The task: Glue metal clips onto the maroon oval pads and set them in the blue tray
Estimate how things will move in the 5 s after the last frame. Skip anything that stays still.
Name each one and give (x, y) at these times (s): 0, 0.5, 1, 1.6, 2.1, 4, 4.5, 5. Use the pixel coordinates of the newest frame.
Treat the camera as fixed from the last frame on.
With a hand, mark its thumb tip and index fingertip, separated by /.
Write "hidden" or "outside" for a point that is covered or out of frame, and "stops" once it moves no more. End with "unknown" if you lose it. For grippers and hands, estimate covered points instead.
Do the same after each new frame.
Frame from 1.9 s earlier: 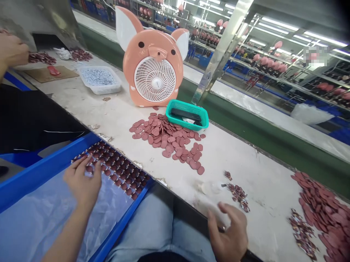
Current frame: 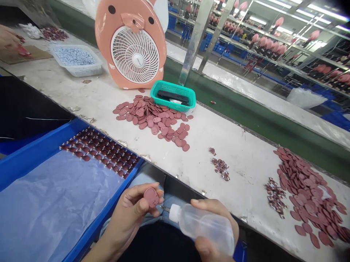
clear plastic glue bottle: (203, 226) (199, 223) (204, 227) (199, 221) (201, 216) hidden (193, 161) (193, 161)
small metal clip: hidden hidden hidden hidden hidden (203, 97) (212, 112) (222, 151)
right hand: (200, 254)/(196, 205) (196, 243)/(192, 204) (197, 243)/(193, 205) (197, 233)/(194, 202) (198, 225)/(192, 200) (213, 97)/(215, 96) (211, 111)/(212, 110) (228, 154)/(220, 150)

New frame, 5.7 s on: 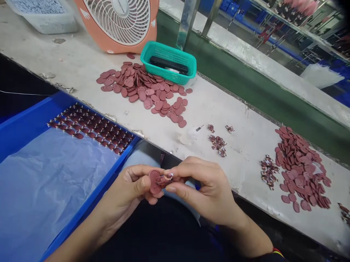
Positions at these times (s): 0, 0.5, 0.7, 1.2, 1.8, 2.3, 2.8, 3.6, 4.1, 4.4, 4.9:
maroon oval pad: (155, 181) (156, 179) (155, 179) (155, 177) (154, 182) (152, 183) (151, 188) (151, 180) (146, 173) (138, 171) (111, 151)
small metal clip: (166, 178) (165, 177) (163, 177) (163, 177) (160, 188) (161, 196) (160, 209) (156, 185) (146, 171) (140, 171) (99, 161)
left hand: (154, 179)/(162, 177) (156, 174)/(163, 181) (155, 171)/(163, 180) (155, 169)/(160, 185) (157, 177)/(164, 180) (159, 182)/(166, 184) (160, 190)/(163, 199) (155, 173)/(163, 179) (148, 164)/(150, 174) (139, 161)/(149, 172) (109, 162)/(111, 166)
right hand: (168, 187)/(165, 180) (168, 185)/(162, 177) (166, 185)/(161, 178) (166, 185)/(164, 177) (165, 192)/(157, 187) (169, 197)/(161, 191) (172, 206)/(160, 201) (162, 209)/(161, 165) (154, 179)/(149, 166) (148, 177)/(142, 168) (119, 164)/(114, 158)

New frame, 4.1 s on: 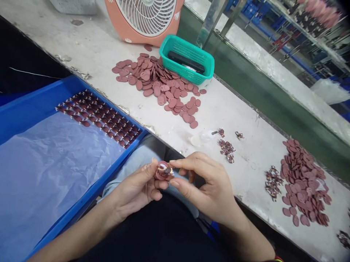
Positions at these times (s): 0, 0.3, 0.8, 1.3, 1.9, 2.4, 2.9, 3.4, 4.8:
clear plastic glue bottle: (201, 139) (201, 139) (201, 139) (201, 139) (201, 139) (201, 139) (207, 145) (196, 155) (217, 195)
maroon oval pad: (162, 171) (159, 170) (134, 147) (93, 132) (89, 130) (90, 129) (91, 126) (92, 122) (92, 122)
small metal clip: (165, 170) (160, 170) (117, 154) (82, 134) hidden hidden hidden (86, 115) (86, 115)
maroon oval pad: hidden hidden hidden hidden hidden hidden (118, 81) (168, 167) (163, 166)
left hand: (163, 162)/(163, 173) (156, 159)/(163, 171) (125, 155)/(124, 160) (86, 133)/(86, 137) (88, 128)/(83, 127) (95, 88)/(92, 83) (126, 84)/(118, 85) (170, 167)/(163, 163) (162, 167)/(165, 157)
right hand: (172, 179)/(168, 166) (165, 176)/(160, 166) (133, 159)/(130, 151) (128, 166)/(122, 159) (172, 160)/(167, 155) (196, 152)/(211, 142) (201, 145)/(201, 140) (176, 162)/(182, 152) (217, 208)/(213, 177)

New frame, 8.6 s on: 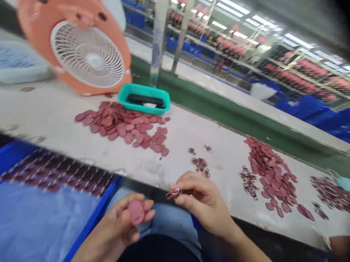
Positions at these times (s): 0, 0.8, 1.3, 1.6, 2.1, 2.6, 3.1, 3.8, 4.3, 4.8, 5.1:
maroon oval pad: hidden (141, 230) (140, 231) (140, 232) (144, 247) outside (142, 232) (140, 226) (131, 225) (117, 203) (88, 211)
small metal clip: (173, 194) (148, 226) (146, 232) (145, 236) outside outside (148, 244) (145, 228) (135, 225) (109, 216) (75, 228)
right hand: (176, 198)/(171, 190) (150, 234)/(148, 225) (149, 238)/(145, 231) (148, 241)/(144, 234) (157, 261)/outside outside (151, 246)/(145, 244) (146, 251)/(142, 212) (141, 230)/(130, 222) (121, 216)/(115, 212) (93, 225)/(85, 219)

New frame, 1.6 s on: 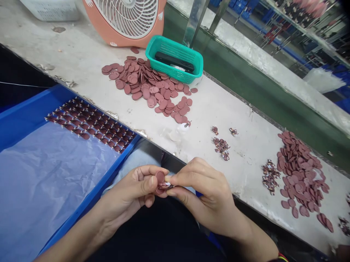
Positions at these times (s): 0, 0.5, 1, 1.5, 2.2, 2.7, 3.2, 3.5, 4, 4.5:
maroon oval pad: (160, 181) (163, 193) (163, 205) (161, 182) (160, 177) (153, 174) (141, 154) (117, 154) (85, 143) (87, 142)
small metal clip: (166, 186) (170, 212) (171, 232) (167, 192) (165, 180) (156, 174) (135, 161) (108, 163) (79, 148) (81, 143)
left hand: (160, 178)/(166, 175) (164, 201)/(169, 190) (164, 218)/(168, 195) (164, 184)/(166, 178) (158, 173)/(164, 173) (149, 170)/(159, 168) (127, 165)/(128, 164) (112, 164)/(111, 168) (82, 146)/(82, 151) (89, 141)/(84, 141)
right hand: (170, 189)/(167, 183) (178, 208)/(168, 205) (178, 217)/(168, 215) (172, 194)/(166, 191) (167, 197)/(167, 164) (160, 180)/(152, 171) (142, 165)/(138, 159) (118, 165)/(112, 158) (115, 172)/(109, 167) (153, 166)/(146, 162)

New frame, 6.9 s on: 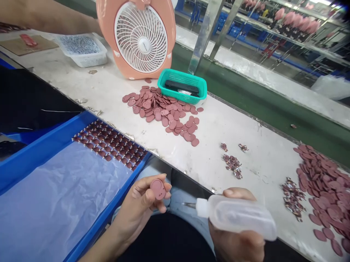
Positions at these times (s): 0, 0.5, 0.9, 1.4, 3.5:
clear plastic glue bottle: (238, 216) (217, 221) (217, 223) (221, 223) (203, 148)
left hand: (154, 190)/(162, 178) (158, 194)/(163, 182) (161, 195)/(164, 183) (158, 195)/(164, 183) unknown
right hand: (255, 233)/(226, 194) (217, 242)/(212, 200) (216, 239)/(212, 202) (222, 244)/(215, 201) (222, 141)/(226, 121)

